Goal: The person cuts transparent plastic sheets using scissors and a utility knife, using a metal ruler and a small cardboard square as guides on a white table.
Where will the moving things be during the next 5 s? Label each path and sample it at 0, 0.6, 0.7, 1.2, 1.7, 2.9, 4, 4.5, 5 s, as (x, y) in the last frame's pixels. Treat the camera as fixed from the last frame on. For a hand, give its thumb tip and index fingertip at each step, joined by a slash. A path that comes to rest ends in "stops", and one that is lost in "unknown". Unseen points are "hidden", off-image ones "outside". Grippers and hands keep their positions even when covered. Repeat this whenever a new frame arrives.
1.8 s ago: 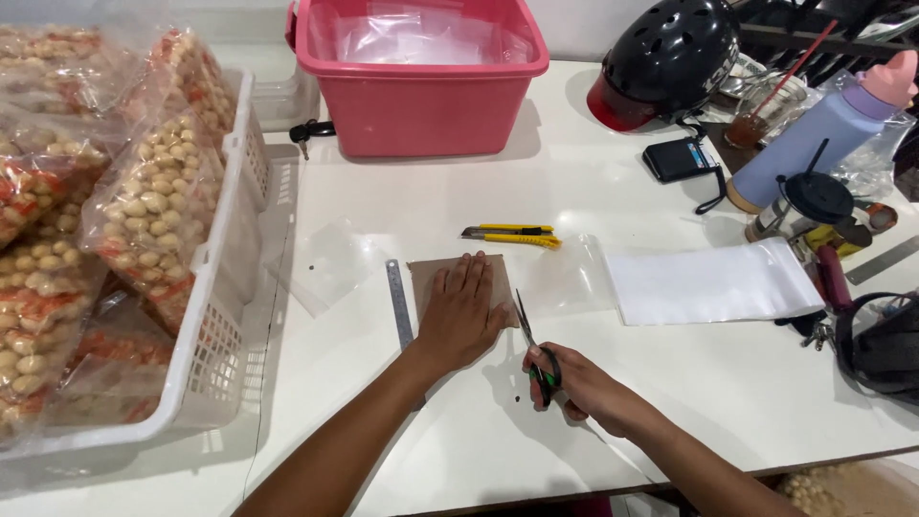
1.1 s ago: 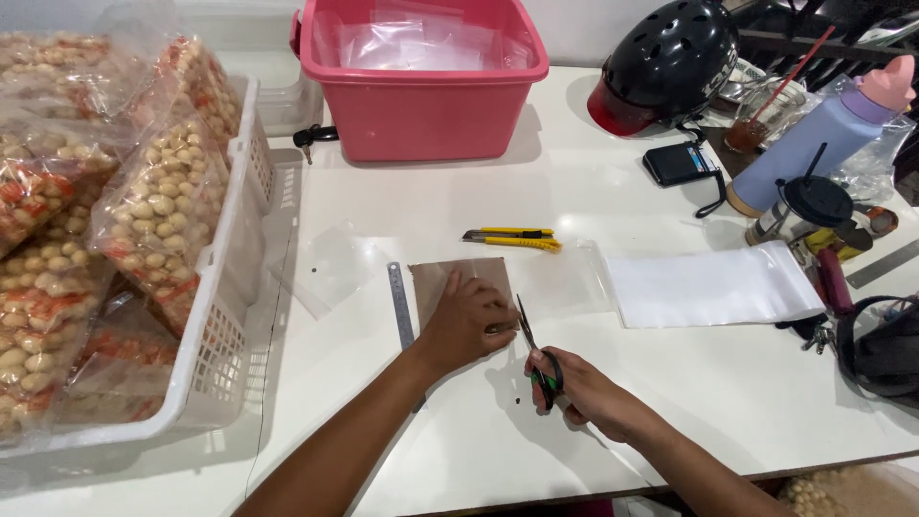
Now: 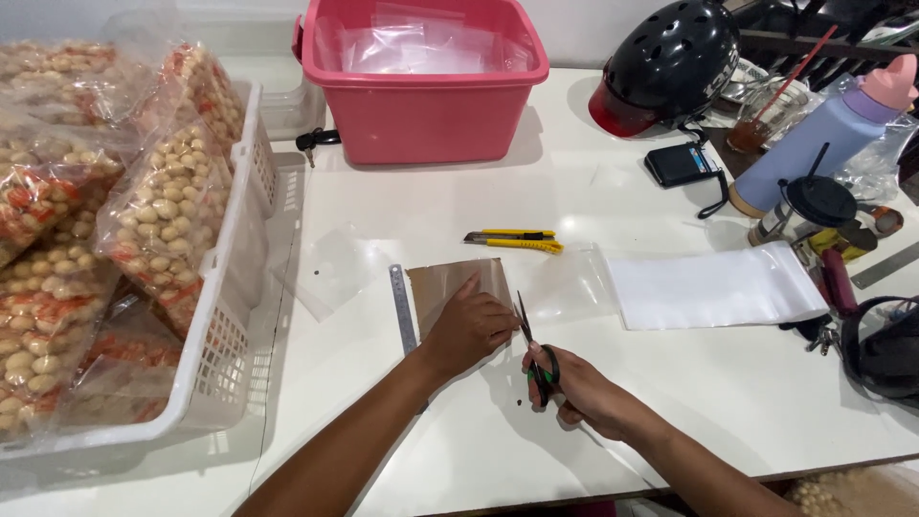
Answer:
left hand: (516, 328)/(517, 326) (514, 327)/(516, 326) (514, 323)/(513, 327) (514, 323)/(512, 325) (510, 323)/(520, 329) (511, 325)/(513, 317) (508, 327)/(516, 323) (504, 298)/(497, 288) (498, 307)/(480, 269)
right hand: (530, 341)/(530, 374) (528, 336)/(527, 370) (527, 338)/(526, 369) (535, 343)/(528, 376) (535, 330)/(528, 367) (535, 326)/(520, 366) (529, 318)/(513, 351) (529, 321)/(522, 352) (521, 332)/(520, 370)

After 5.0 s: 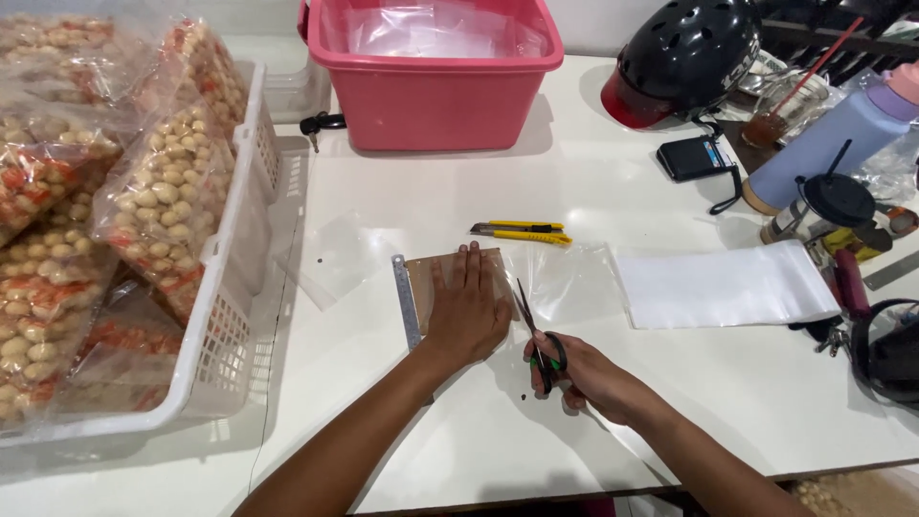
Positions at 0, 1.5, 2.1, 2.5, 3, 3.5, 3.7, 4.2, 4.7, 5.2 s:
green and black scissors: (536, 339) (652, 360) (611, 373) (618, 357) (659, 357) (700, 362) stops
yellow utility knife: (523, 231) (523, 231) (523, 231) (523, 231) (523, 231) (509, 228) (503, 225) (548, 233) (559, 287) (549, 298)
left hand: (505, 300)/(488, 261) (504, 298)/(486, 255) (514, 316)/(495, 255) (510, 311)/(495, 264) (510, 305)/(493, 262) (513, 304)/(484, 259) (511, 304)/(481, 258) (504, 300)/(483, 260) (499, 299)/(486, 257) (495, 292)/(486, 258)
right hand: (530, 327)/(527, 365) (663, 401)/(683, 394) (613, 403)/(629, 395) (619, 340)/(633, 339) (681, 379)/(678, 363) (522, 235)/(515, 215) (514, 236)/(508, 219) (551, 243)/(536, 224) (568, 297)/(550, 282) (557, 316)/(544, 289)

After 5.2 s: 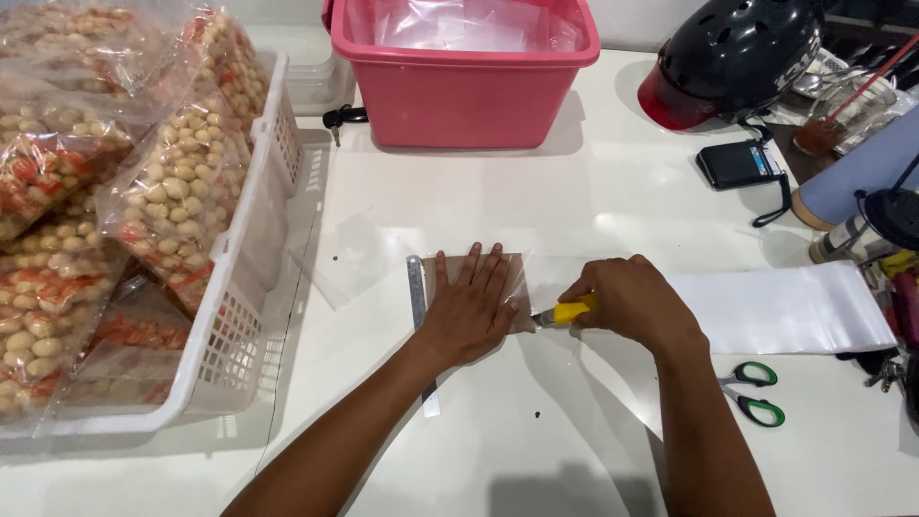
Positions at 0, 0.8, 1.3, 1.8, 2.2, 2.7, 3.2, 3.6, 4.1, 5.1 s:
yellow utility knife: (572, 310) (564, 305) (576, 304) (583, 257) stops
metal ruler: (419, 320) (419, 320) (419, 320) (419, 320) (423, 335) (424, 327) (411, 423) (480, 327) (506, 313) (516, 310)
left hand: (514, 300)/(506, 263) (516, 305)/(506, 260) (531, 318)/(522, 298) (512, 306)/(512, 292) (516, 318)/(507, 276) (475, 441)/(444, 324) (421, 509)/(423, 489) (480, 381)/(494, 365) (516, 336)/(497, 279) (526, 334)/(512, 266)
right hand: (579, 329)/(567, 299) (572, 326)/(562, 297) (583, 325)/(576, 299) (566, 285)/(587, 269) (570, 310)/(584, 264) (566, 305)/(587, 269) (564, 305)/(586, 272) (564, 310)/(586, 276) (566, 312)/(579, 270) (566, 309)/(579, 268)

